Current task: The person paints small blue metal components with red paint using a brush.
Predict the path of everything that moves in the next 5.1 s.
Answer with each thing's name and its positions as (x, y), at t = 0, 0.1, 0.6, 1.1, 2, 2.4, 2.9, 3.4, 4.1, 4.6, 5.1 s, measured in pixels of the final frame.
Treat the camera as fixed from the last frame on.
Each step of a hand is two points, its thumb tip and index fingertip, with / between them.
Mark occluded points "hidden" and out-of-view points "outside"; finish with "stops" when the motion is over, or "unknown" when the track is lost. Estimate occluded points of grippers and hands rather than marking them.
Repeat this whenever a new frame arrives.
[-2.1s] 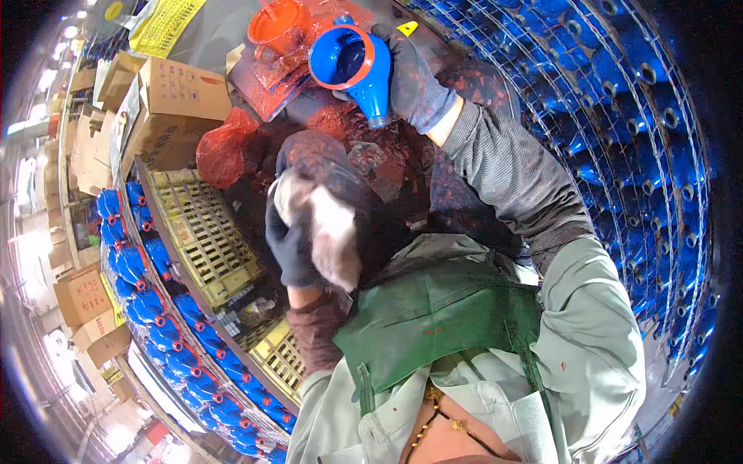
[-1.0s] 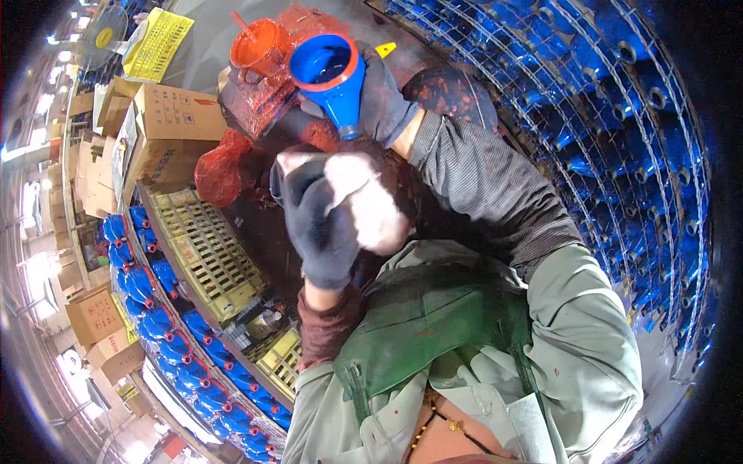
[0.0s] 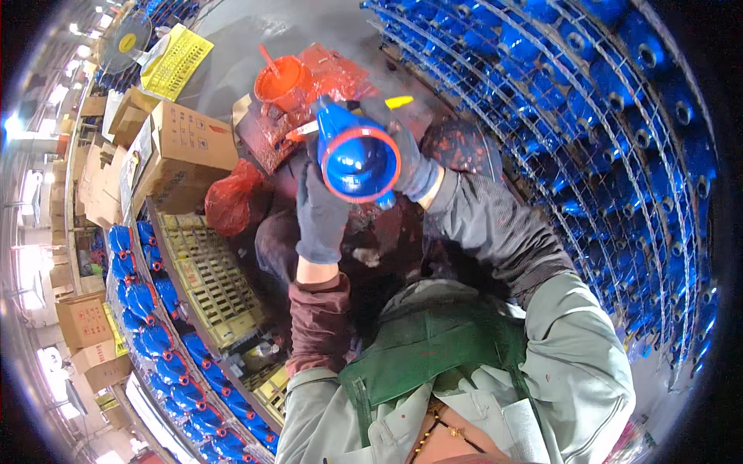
blue metal valve body with red rim: (356, 158) (356, 166) (301, 183) (299, 184) (309, 180) (335, 178) (223, 128) (197, 176) (257, 143) (310, 141) (295, 146)
yellow-handled paintbrush: (348, 116) (359, 113) (374, 138) (363, 186) (393, 111) (398, 111) (337, 61) (297, 63) (317, 54) (331, 70) (315, 68)
left hand: (346, 180)/(326, 158) (341, 181)/(332, 150) (288, 203)/(297, 171) (284, 206)/(302, 173) (312, 197)/(280, 173) (360, 192)/(311, 161) (184, 150)/(212, 112) (172, 206)/(182, 162) (274, 147)/(231, 141) (328, 154)/(282, 125) (254, 147)/(281, 125)
right hand: (365, 112)/(343, 112) (360, 117)/(333, 109) (380, 129)/(360, 122) (356, 189)/(342, 177) (409, 97)/(390, 114) (397, 89)/(385, 102) (333, 53)/(329, 60) (291, 60)/(298, 62) (314, 47)/(313, 50) (312, 83)/(311, 79) (320, 58)/(310, 67)

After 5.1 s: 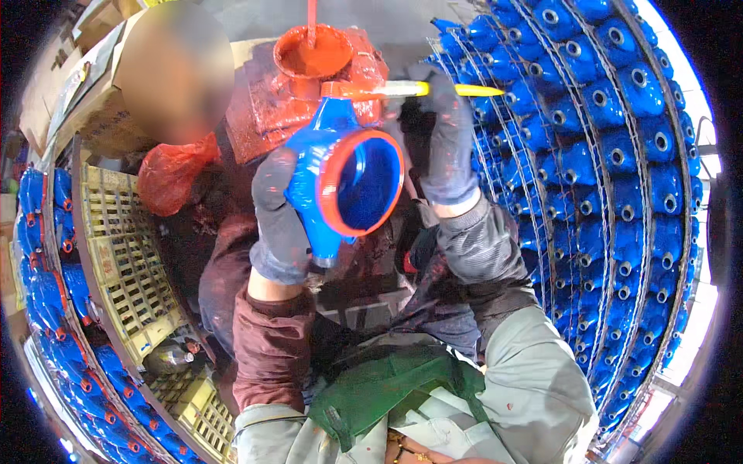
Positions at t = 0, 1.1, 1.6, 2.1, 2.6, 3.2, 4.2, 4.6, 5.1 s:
blue metal valve body with red rim: (341, 180) (357, 172) (352, 195) (373, 213) (323, 135) (355, 337) (176, 463) outside hidden
yellow-handled paintbrush: (418, 88) (440, 102) (449, 94) (377, 91) (450, 175) (494, 314) (412, 242) (392, 245) (404, 271)
left hand: (279, 155)/(324, 134) (369, 193)/(341, 142) (314, 176)/(341, 134) (338, 173)/(412, 175) (248, 129)/(326, 103) (357, 337)/(339, 354) outside/(151, 460) outside (163, 430)/(135, 424)
right hand: (438, 84)/(409, 80) (405, 104)/(409, 101) (449, 85)/(431, 80) (396, 91)/(363, 107) (445, 180)/(447, 169) (507, 321)/(502, 295) (411, 240)/(400, 225) (393, 246)/(379, 229) (399, 279)/(387, 257)

